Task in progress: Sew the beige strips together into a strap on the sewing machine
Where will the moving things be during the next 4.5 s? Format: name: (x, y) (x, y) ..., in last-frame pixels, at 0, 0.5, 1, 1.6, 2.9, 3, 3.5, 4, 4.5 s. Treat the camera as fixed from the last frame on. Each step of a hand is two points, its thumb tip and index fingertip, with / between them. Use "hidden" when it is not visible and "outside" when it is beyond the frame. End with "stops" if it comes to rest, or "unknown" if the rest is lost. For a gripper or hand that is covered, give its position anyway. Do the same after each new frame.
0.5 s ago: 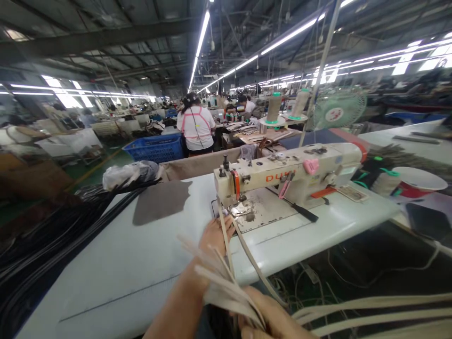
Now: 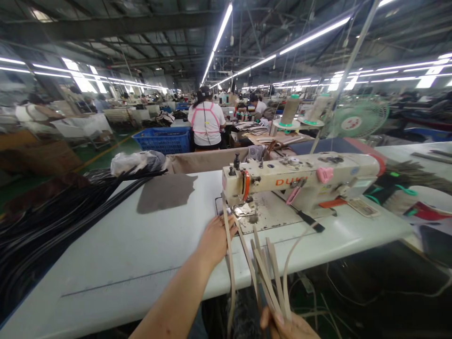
bunch of beige strips: (262, 296) (279, 292) (280, 280) (269, 264) (259, 250) (259, 250) (261, 257) (264, 270) (267, 275)

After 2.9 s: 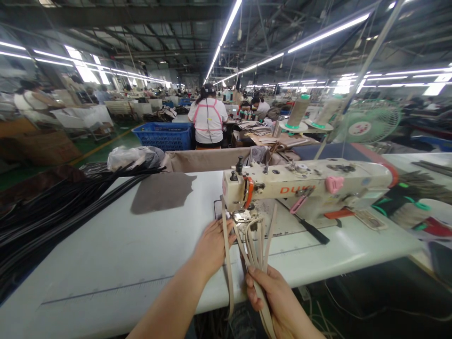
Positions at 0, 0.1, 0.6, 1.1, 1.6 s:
bunch of beige strips: (258, 264) (259, 264) (260, 271) (263, 285) (266, 292)
right hand: (246, 262)/(250, 271) (246, 261)/(250, 269) (250, 266)/(244, 267) (256, 291)/(248, 293) (258, 300)/(250, 303)

